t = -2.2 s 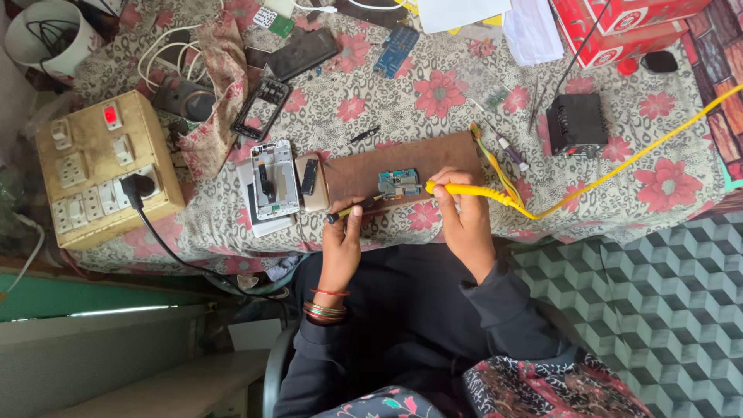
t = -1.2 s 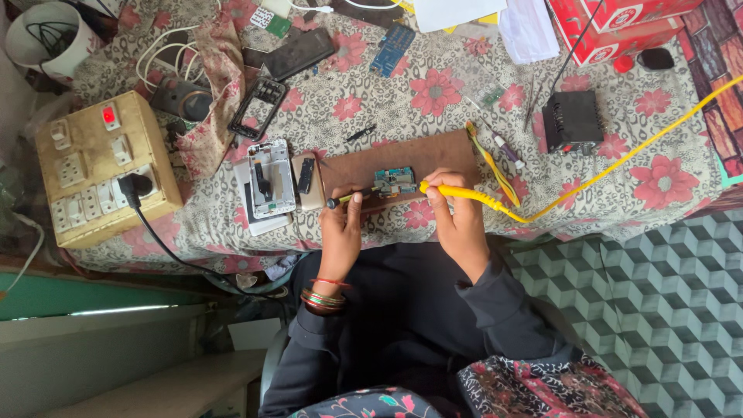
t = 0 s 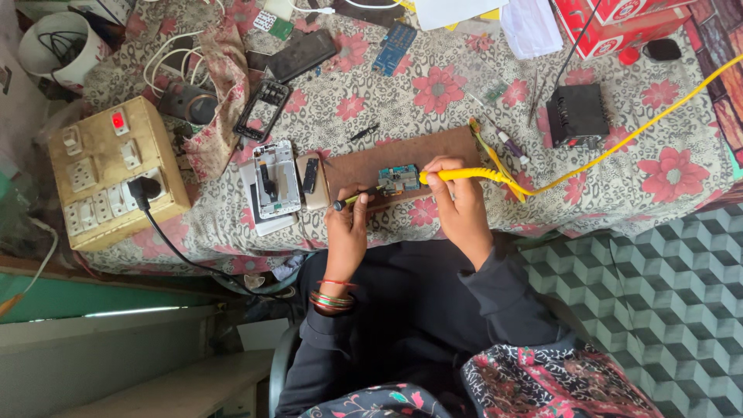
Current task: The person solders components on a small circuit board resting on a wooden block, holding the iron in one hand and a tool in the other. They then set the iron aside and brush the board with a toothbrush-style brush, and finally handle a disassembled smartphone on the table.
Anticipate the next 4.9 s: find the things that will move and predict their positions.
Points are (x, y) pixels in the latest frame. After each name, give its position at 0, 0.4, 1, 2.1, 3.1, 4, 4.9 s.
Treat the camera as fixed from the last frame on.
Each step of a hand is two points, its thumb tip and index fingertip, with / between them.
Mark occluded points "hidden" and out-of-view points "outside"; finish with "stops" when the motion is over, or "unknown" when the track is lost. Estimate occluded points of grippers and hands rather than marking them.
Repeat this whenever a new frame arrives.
yellow soldering iron: (454, 174) (466, 174) (464, 178) (474, 177) (476, 186) (464, 179) (443, 179)
right hand: (430, 178)/(431, 172) (446, 177)/(447, 170) (443, 181)/(445, 175) (454, 177)/(456, 172) (458, 187)/(460, 181) (444, 180)/(446, 173) (422, 181)/(422, 174)

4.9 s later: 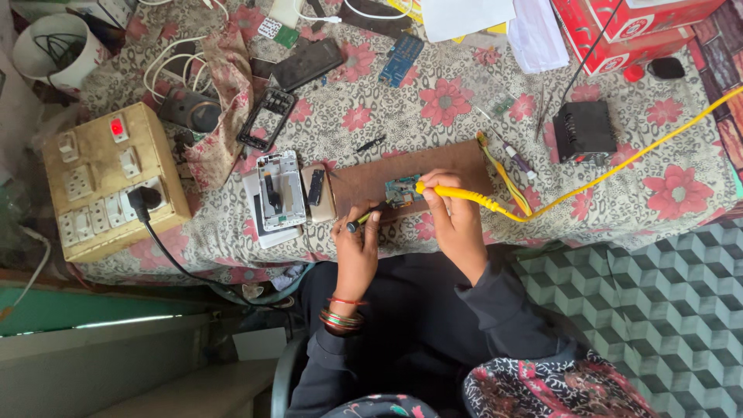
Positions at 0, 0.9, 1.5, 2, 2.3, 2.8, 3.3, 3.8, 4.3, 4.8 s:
yellow soldering iron: (448, 192) (436, 193) (445, 193) (451, 196) (446, 192) (452, 198) (464, 202) (471, 198) (473, 207) (485, 204)
right hand: (427, 193)/(428, 185) (416, 193)/(417, 185) (423, 193)/(424, 186) (430, 195)/(431, 188) (425, 192)/(428, 186) (432, 198)/(433, 192) (444, 202)/(445, 195) (451, 200)/(451, 192) (453, 208)/(454, 200) (467, 206)/(470, 198)

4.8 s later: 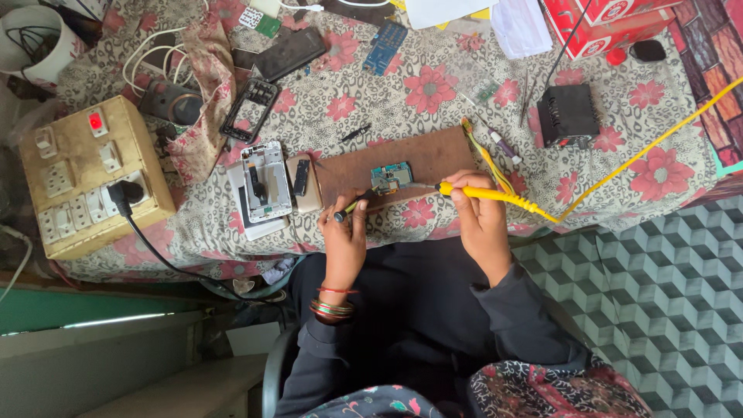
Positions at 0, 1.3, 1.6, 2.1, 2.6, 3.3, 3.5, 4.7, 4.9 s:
yellow soldering iron: (472, 192) (469, 182) (470, 191) (471, 204) (473, 203) (464, 202) (463, 200) (439, 204) (435, 205)
right hand: (454, 193)/(457, 186) (452, 182)/(454, 176) (452, 190)/(455, 183) (454, 203)/(455, 195) (455, 202)/(459, 195) (445, 202)/(448, 194) (446, 201)/(447, 193) (420, 203)/(421, 197) (416, 203)/(418, 197)

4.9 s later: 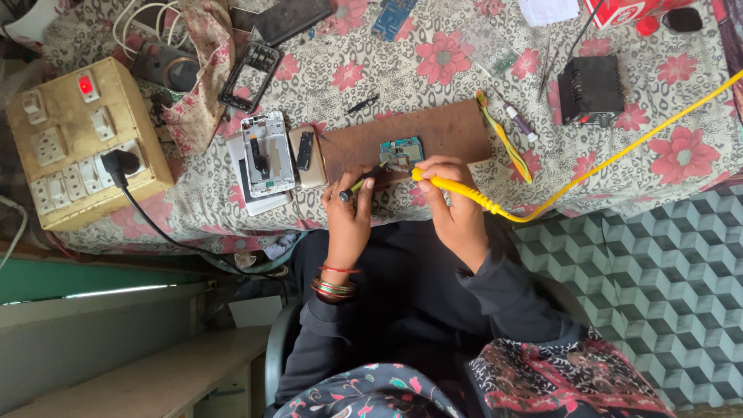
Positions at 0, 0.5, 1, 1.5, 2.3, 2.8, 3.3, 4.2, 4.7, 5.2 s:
yellow soldering iron: (443, 183) (449, 191) (460, 174) (461, 168) (473, 177) (455, 168) (458, 166) (455, 162) (455, 161) (448, 164)
right hand: (424, 180)/(426, 174) (429, 188)/(431, 180) (442, 172)/(444, 165) (441, 168)/(442, 159) (454, 176)/(458, 168) (435, 168)/(436, 161) (436, 167)/(438, 159) (434, 161)/(435, 155) (434, 161)/(435, 153) (427, 164)/(430, 156)

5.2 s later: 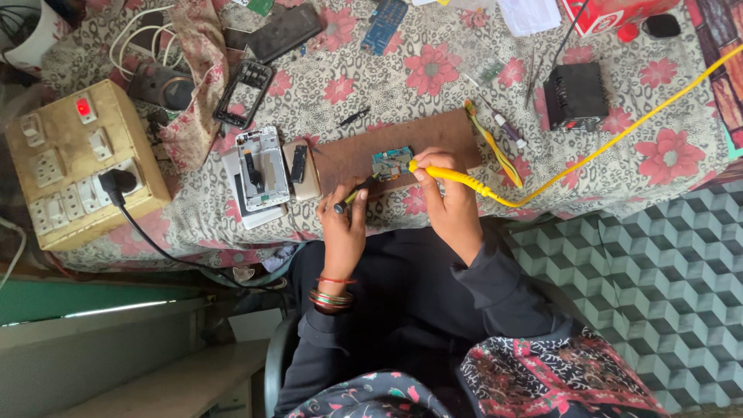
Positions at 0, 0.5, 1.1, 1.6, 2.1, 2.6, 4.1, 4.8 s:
yellow soldering iron: (440, 172) (436, 168) (453, 168) (447, 169) (444, 168) (445, 174) (476, 127) (476, 117)
small yellow and black screwdriver: (353, 195) (353, 195) (354, 198) (356, 199) (357, 198) (356, 200) (357, 211) (358, 208)
left hand: (363, 193)/(363, 182) (362, 193)/(362, 181) (364, 197)/(363, 184) (368, 196)/(366, 185) (368, 196)/(367, 184) (368, 198)/(367, 185) (368, 208)/(366, 194) (369, 204)/(367, 188)
right hand: (419, 172)/(422, 165) (414, 169)/(417, 161) (434, 169)/(436, 162) (426, 171)/(429, 163) (423, 169)/(424, 161) (425, 174)/(426, 166) (492, 118)/(483, 112) (493, 105)/(484, 99)

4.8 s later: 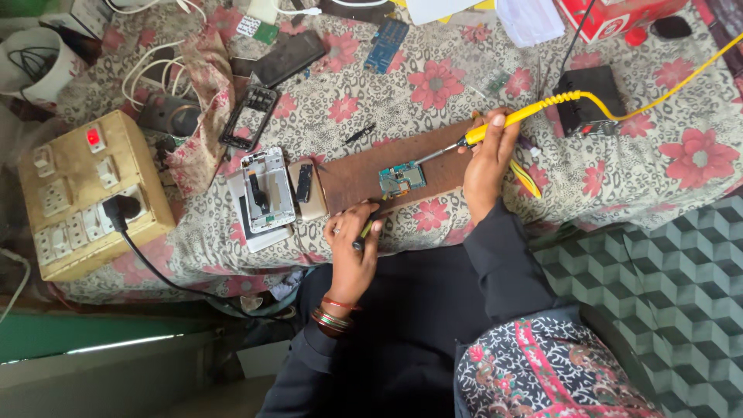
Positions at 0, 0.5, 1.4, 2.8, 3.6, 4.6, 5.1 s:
yellow soldering iron: (484, 131) (486, 115) (487, 116) (468, 117) (468, 115) (455, 122) (464, 118)
small yellow and black screwdriver: (367, 229) (372, 217) (373, 216) stops
left hand: (379, 224)/(376, 208) (385, 214)/(381, 197) stops
right hand: (501, 118)/(490, 113) (502, 104)/(492, 95) (504, 104)/(504, 77) (477, 106)/(468, 105) (479, 104)/(470, 102) (459, 112)/(455, 109) (469, 110)/(464, 105)

